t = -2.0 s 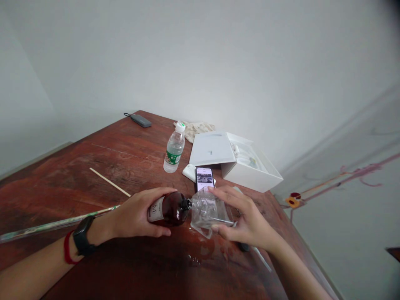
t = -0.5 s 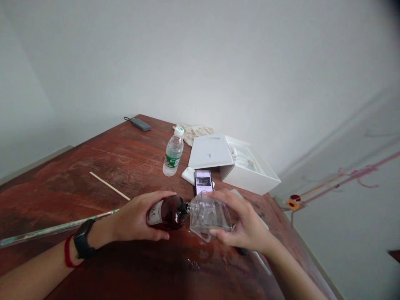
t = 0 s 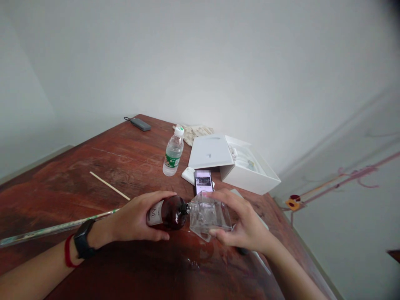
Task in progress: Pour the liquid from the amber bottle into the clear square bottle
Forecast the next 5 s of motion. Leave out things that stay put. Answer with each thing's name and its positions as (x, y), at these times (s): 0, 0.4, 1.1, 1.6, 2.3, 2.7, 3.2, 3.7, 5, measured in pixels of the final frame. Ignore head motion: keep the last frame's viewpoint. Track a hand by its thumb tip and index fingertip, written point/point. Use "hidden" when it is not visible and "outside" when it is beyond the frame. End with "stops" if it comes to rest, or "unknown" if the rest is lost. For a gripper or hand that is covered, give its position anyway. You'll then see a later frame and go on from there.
amber bottle with white label: (167, 212) (167, 213) (167, 213) (167, 213) (167, 213) (167, 213) (167, 216) (169, 217) (171, 220)
clear square glass bottle: (211, 214) (211, 215) (212, 214) (212, 214) (212, 214) (212, 215) (213, 217) (214, 218) (217, 220)
left hand: (168, 242)/(176, 196) (168, 241)/(175, 196) (169, 241)/(176, 197) (168, 241)/(176, 197) (169, 242)/(177, 197) (169, 244)/(177, 197) (167, 247)/(175, 199) (170, 249)/(178, 201) (172, 254)/(181, 205)
right hand: (211, 229)/(205, 198) (211, 229)/(205, 198) (211, 229)/(204, 197) (211, 229)/(204, 196) (212, 229)/(204, 197) (211, 229)/(203, 197) (212, 234)/(204, 198) (214, 236)/(204, 200) (218, 236)/(206, 199)

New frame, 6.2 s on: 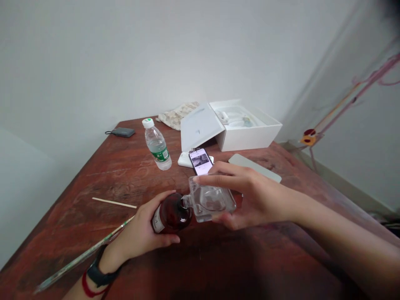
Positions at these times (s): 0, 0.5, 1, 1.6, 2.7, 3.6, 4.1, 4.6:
right hand: (217, 216)/(193, 183) (216, 214)/(193, 184) (217, 212)/(192, 184) (217, 212)/(192, 185) (217, 213)/(196, 186) (217, 214)/(204, 184) (217, 216)/(202, 183) (217, 214)/(200, 182)

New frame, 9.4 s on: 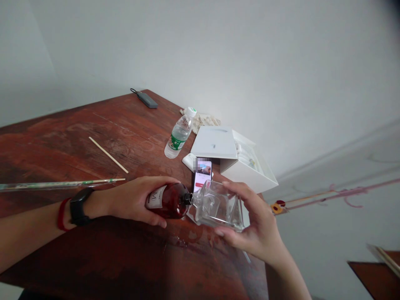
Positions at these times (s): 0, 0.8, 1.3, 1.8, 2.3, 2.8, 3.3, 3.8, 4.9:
left hand: (167, 229)/(182, 188) (166, 230)/(182, 187) (166, 230)/(182, 187) (166, 230)/(182, 187) (168, 232)/(182, 188) (168, 232)/(183, 189) (168, 232)/(182, 189) (166, 234)/(181, 189) (165, 237)/(181, 190)

